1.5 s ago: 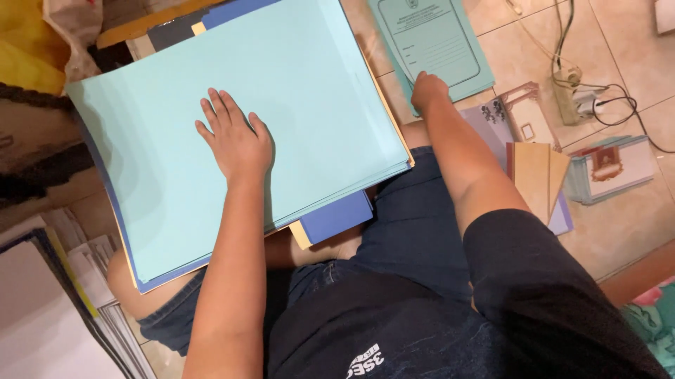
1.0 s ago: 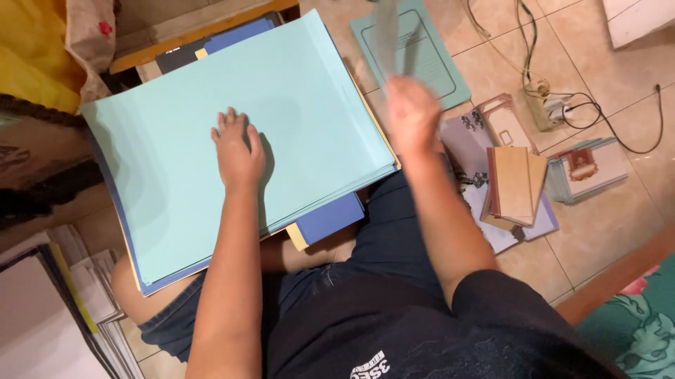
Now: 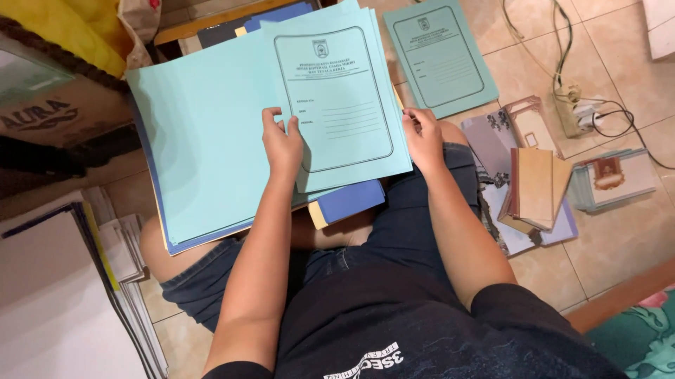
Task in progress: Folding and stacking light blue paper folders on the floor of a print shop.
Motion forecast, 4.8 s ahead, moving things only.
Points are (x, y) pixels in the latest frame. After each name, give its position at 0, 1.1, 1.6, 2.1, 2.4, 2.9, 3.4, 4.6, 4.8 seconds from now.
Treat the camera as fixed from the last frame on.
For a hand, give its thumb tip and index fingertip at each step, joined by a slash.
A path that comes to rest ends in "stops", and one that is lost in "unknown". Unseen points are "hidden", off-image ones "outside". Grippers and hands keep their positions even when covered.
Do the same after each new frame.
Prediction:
light blue printed paper folder: (333, 100) (309, 90) (312, 93) (323, 104) (320, 102) (321, 103) (319, 101) (266, 124) (267, 124)
light blue printed paper folder: (384, 79) (453, 54) (437, 65) stops
left hand: (292, 121)/(280, 113) (262, 116)/(258, 105) (266, 118)/(254, 101) (273, 132)/(269, 115) (270, 137)/(267, 118) (289, 145)/(274, 119) (288, 147)/(273, 120) (224, 126)/(226, 111) (127, 141)/(171, 139)
right hand: (405, 115)/(403, 112) (519, 47)/(515, 45) (440, 62)/(433, 59) (388, 136)/(390, 114) (389, 134)/(388, 107) (388, 134)/(388, 108) (381, 136)/(383, 112) (291, 164)/(276, 135) (290, 167)/(276, 137)

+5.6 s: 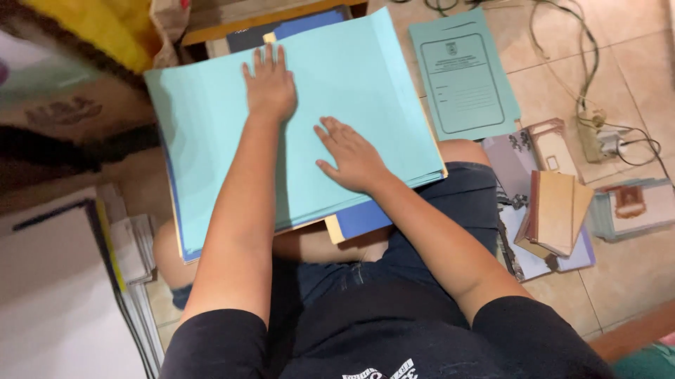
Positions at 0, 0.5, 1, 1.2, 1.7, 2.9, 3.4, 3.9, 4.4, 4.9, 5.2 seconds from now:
light blue printed paper folder: (295, 132) (296, 125) (297, 125) (295, 125) (286, 124) (284, 125) (285, 124) (287, 129) (276, 131) stops
left hand: (288, 73)/(277, 47) (286, 68)/(264, 41) (289, 84)/(268, 61) (286, 114)/(274, 93) (298, 117)/(277, 94) (324, 124)/(298, 93) (325, 124)/(298, 95) (323, 123)/(297, 94) stops
right hand: (320, 161)/(319, 124) (320, 160)/(319, 122) (324, 164)/(319, 130) (323, 160)/(317, 128) (375, 139)/(382, 113) (349, 81)/(367, 46) (355, 99)/(370, 63) (352, 73)/(363, 43) (356, 97)/(367, 64) (364, 100)/(372, 67) (386, 146)/(394, 111)

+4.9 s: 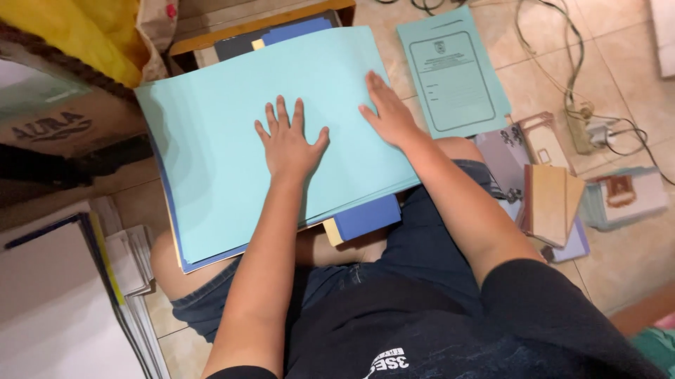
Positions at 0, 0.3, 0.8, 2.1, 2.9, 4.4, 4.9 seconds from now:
light blue printed paper folder: (276, 144) (277, 142) (284, 142) (293, 150) stops
stack of unfolded blue and yellow folders: (276, 152) (276, 152) (287, 152) (296, 157) stops
left hand: (326, 129)/(298, 105) (322, 128)/(297, 104) (186, 180)/(165, 189) (288, 136)/(284, 114) (277, 138)/(271, 116) (263, 143)/(260, 113) (275, 143)/(272, 121)
right hand: (360, 108)/(368, 75) (384, 154)/(391, 119) (407, 139)/(409, 129) (336, 182)/(332, 150) (358, 117)/(374, 91) (298, 172)/(284, 145) (291, 141)/(285, 111)

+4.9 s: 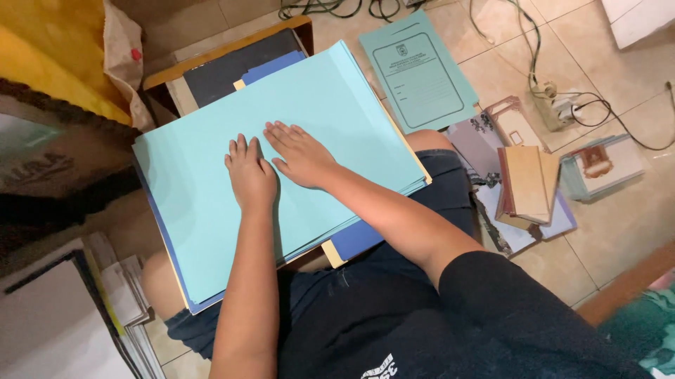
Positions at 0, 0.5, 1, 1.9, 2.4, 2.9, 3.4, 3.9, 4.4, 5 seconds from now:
left hand: (260, 163)/(254, 142) (263, 122)/(247, 105) (274, 147)/(264, 128) stops
right hand: (275, 160)/(265, 132) (329, 134)/(337, 106) (330, 134)/(341, 106) (355, 159)/(362, 126) (331, 117)/(340, 87) (334, 130)/(347, 100) (346, 156)/(353, 125) (321, 112)/(331, 83) (335, 167)/(350, 134) (305, 146)/(315, 117)

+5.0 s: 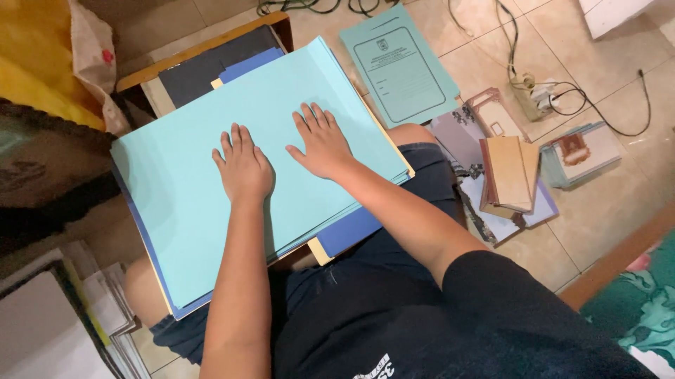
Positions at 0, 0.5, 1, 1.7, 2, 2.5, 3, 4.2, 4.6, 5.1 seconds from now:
light blue printed paper folder: (260, 168) (260, 169) (263, 170) (263, 170) (266, 163) (189, 219) stops
light blue printed paper folder: (399, 71) (399, 71) (399, 71) (399, 71) (399, 71) (403, 65) (405, 68) (270, 138) (310, 142) (309, 144)
left hand: (254, 149)/(242, 130) (254, 150)/(244, 130) (248, 159)/(233, 134) (246, 135)/(229, 118) (258, 152)/(246, 132) (256, 153)/(246, 133) (258, 153)/(247, 135) (232, 165)/(227, 157) (255, 172)/(251, 155) (264, 170)/(252, 153)
right hand: (288, 146)/(297, 116) (279, 141)/(292, 109) (261, 163)/(259, 132) (287, 168)/(285, 138) (303, 156)/(308, 128) (397, 92)/(398, 94) (390, 123)/(399, 117) (342, 166)/(358, 132) (374, 156)/(376, 129) (374, 159)/(374, 131)

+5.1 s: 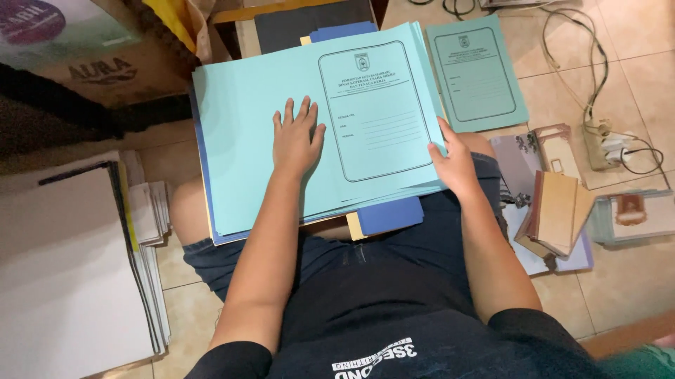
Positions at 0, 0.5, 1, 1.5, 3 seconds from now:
light blue printed paper folder: (378, 109) (373, 112) (373, 109) (374, 106) (325, 132)
right hand: (432, 144)/(439, 117) (430, 147)/(439, 121) (421, 144)/(431, 115) (429, 127)/(417, 115) (328, 156)/(320, 136)

